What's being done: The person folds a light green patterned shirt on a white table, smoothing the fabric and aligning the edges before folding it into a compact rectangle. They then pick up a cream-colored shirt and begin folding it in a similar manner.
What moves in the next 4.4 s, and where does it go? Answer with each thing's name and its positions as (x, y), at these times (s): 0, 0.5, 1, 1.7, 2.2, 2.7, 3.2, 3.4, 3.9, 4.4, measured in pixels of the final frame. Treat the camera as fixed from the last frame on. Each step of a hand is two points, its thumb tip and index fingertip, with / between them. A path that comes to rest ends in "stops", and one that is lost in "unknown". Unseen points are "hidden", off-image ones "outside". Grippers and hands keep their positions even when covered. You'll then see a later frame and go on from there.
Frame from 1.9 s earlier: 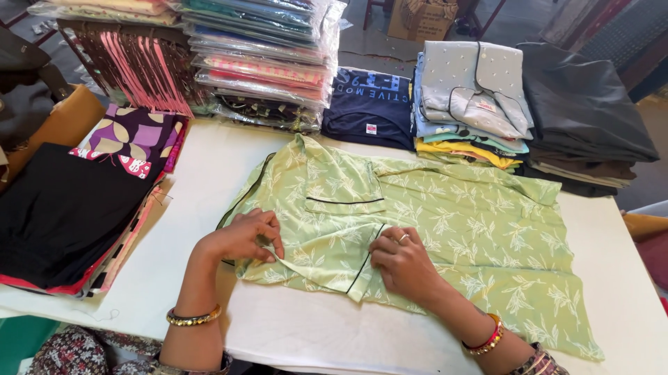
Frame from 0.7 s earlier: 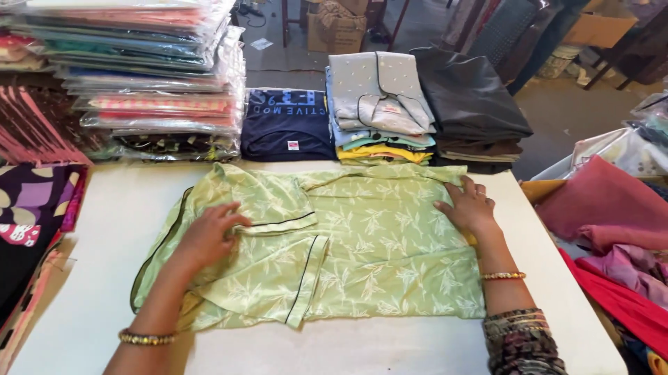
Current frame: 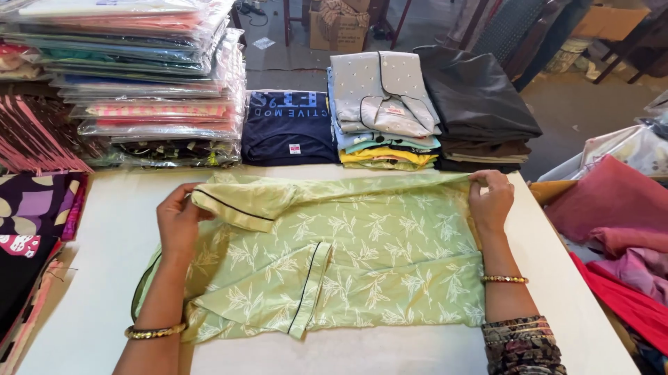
light green leaf-patterned shirt: (324, 255) (340, 263) (339, 265) (343, 259) (331, 260) (322, 263) (316, 261) stops
left hand: (199, 193)/(206, 185) (177, 252)/(190, 250) (188, 203)/(208, 188) (185, 199)/(197, 189) (258, 230)/(252, 199) (239, 241)/(233, 206) (376, 265)/(383, 264) (382, 261)/(383, 250) (380, 278)/(366, 266) (378, 266)/(369, 258)
right hand: (473, 180)/(471, 177) (501, 229)/(495, 224) (454, 200)/(446, 189) (467, 202)/(470, 200) (410, 229)/(412, 199) (488, 220)/(487, 206) (494, 231)/(492, 230) (491, 217)/(495, 216) (484, 259)/(478, 234) (481, 236)/(481, 225)

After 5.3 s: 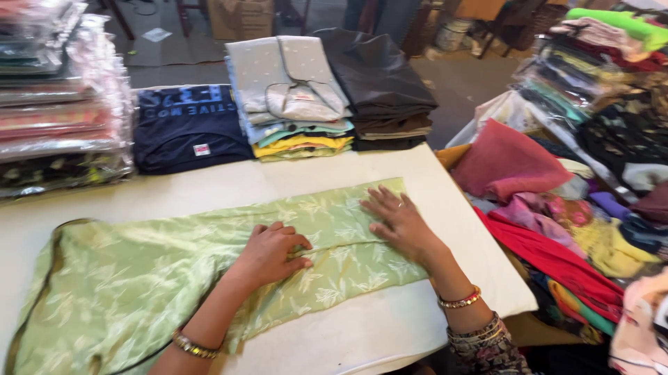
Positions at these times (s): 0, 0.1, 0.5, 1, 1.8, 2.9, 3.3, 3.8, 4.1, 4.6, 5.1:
light green leaf-patterned shirt: (235, 273) (241, 273) (270, 262) (268, 261) (274, 264) (281, 259) (277, 261) (273, 260) (273, 260) (269, 259) (265, 256)
left hand: (309, 267)/(307, 251) (308, 271)/(307, 250) (146, 242)/(161, 228) (130, 243)/(150, 231) (145, 249)/(134, 219) (91, 286)/(97, 267) (112, 362)/(93, 347) (96, 320)/(87, 321) (136, 343)/(135, 339) outside outside
right hand: (376, 222)/(369, 200) (373, 228)/(367, 203) (358, 224)/(351, 210) (149, 351)/(147, 344) (216, 223)/(220, 197) (213, 250)/(205, 231) (163, 308)/(161, 291) (167, 302)/(154, 291) (167, 310)/(153, 290) (165, 311)/(150, 293) (159, 310)/(143, 292)

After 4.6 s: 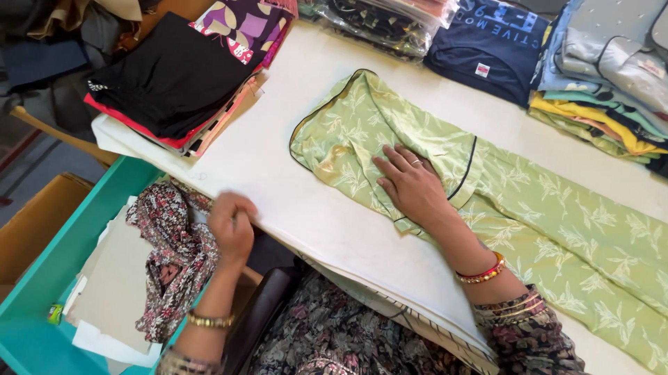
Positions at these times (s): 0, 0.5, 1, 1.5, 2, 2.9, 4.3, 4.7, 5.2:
light green leaf-patterned shirt: (475, 203) (473, 199) (477, 200) (479, 207) (482, 213) (469, 212) (471, 208) (456, 201) (446, 206)
left hand: (243, 208)/(250, 213) (243, 250)/(224, 231) (225, 266)/(222, 248) (256, 217)/(255, 211) (370, 195)/(382, 166) (438, 209)/(440, 193) (441, 192)/(463, 166) (460, 231)/(490, 194) (455, 209)/(474, 206)
right hand: (380, 179)/(377, 158) (377, 175)/(373, 154) (379, 177)/(375, 156) (379, 181)/(375, 161) (469, 144)/(462, 140) (471, 183)/(476, 171) (439, 214)/(446, 181) (656, 202)/outside (629, 293)/outside

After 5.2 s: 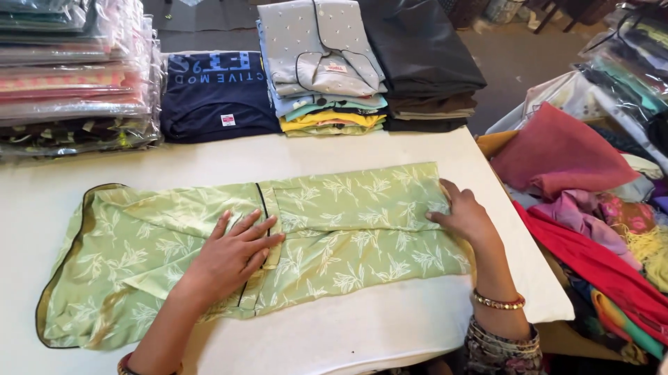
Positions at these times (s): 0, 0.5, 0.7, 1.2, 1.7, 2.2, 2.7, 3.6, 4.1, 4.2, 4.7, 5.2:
light green leaf-patterned shirt: (266, 248) (263, 248) (261, 246) (260, 251) (260, 256) (254, 252) (253, 249) (250, 252) (253, 249) (250, 252) (246, 252) (242, 254)
left hand: (266, 252)/(284, 235) (400, 209)/(412, 201) (402, 194)/(407, 183) (364, 208)/(377, 198) (383, 212)/(352, 176) (356, 207)/(347, 179) (346, 217)/(348, 178) (329, 199)/(338, 187) (324, 191)/(329, 167) (346, 200)/(365, 185) (381, 224)/(361, 187) (369, 206)/(368, 172)
right hand: (428, 215)/(444, 179) (420, 220)/(436, 177) (420, 217)/(429, 172) (423, 190)/(421, 166) (412, 207)/(420, 197) (402, 213)/(402, 182) (410, 207)/(404, 185) (385, 229)/(377, 200) (411, 218)/(392, 195) (426, 207)/(410, 184) (436, 254)/(421, 229) (392, 218)/(391, 202)

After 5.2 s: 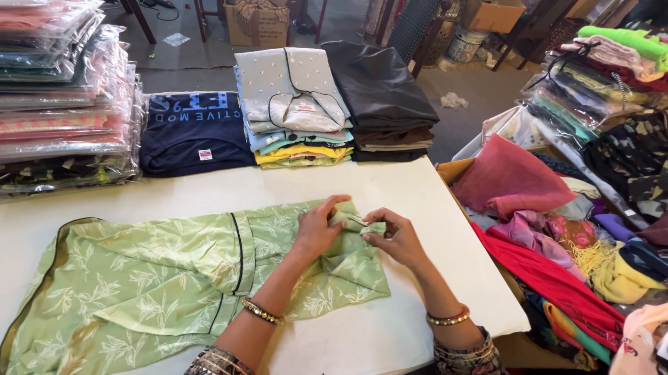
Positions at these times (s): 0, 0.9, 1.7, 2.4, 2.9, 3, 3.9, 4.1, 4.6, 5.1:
light green leaf-patterned shirt: (217, 279) (216, 280) (212, 284) (210, 283) (209, 283) (209, 283) (208, 280) (208, 279) (206, 279) (172, 283)
left hand: (344, 229)/(343, 197) (361, 287)/(371, 265) (336, 260)/(341, 259) (335, 254)/(330, 241) (309, 234)/(316, 210) (306, 231)/(315, 200) (319, 229)/(317, 210) (321, 224)/(326, 209) (327, 254)/(334, 245) (273, 254)/(247, 225)
right hand: (365, 241)/(364, 225) (363, 232)/(362, 212) (355, 239)/(358, 221) (371, 234)/(373, 203) (344, 275)/(329, 241) (340, 278)/(329, 246) (347, 257)/(349, 252) (339, 275)/(336, 268) (358, 246)/(357, 225) (286, 261)/(273, 234)

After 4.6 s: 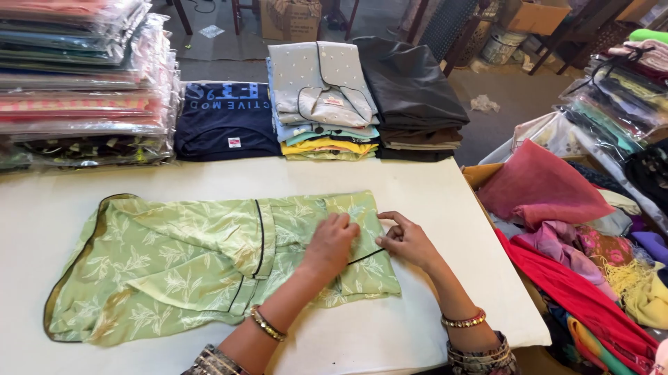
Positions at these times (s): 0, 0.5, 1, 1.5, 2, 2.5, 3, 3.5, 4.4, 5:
light green leaf-patterned shirt: (230, 261) (200, 261) (210, 259) (189, 266) (167, 272) (153, 257) (204, 174) (245, 251) (254, 249) (254, 246)
left hand: (347, 247)/(354, 239) (296, 242)/(272, 212) (287, 279)/(292, 251) (191, 291)/(193, 265) (71, 313)/(48, 285) (89, 290)/(58, 261) (106, 156)/(121, 135) (173, 327)/(202, 311) (205, 242)/(191, 209) (212, 263)/(207, 232)
right hand: (378, 242)/(378, 221) (309, 250)/(298, 222) (292, 209)/(277, 209) (193, 196)/(192, 191) (111, 213)/(107, 201) (131, 178)/(122, 165) (288, 126)/(282, 109) (315, 290)/(309, 282) (303, 235)/(304, 207) (292, 260)/(298, 215)

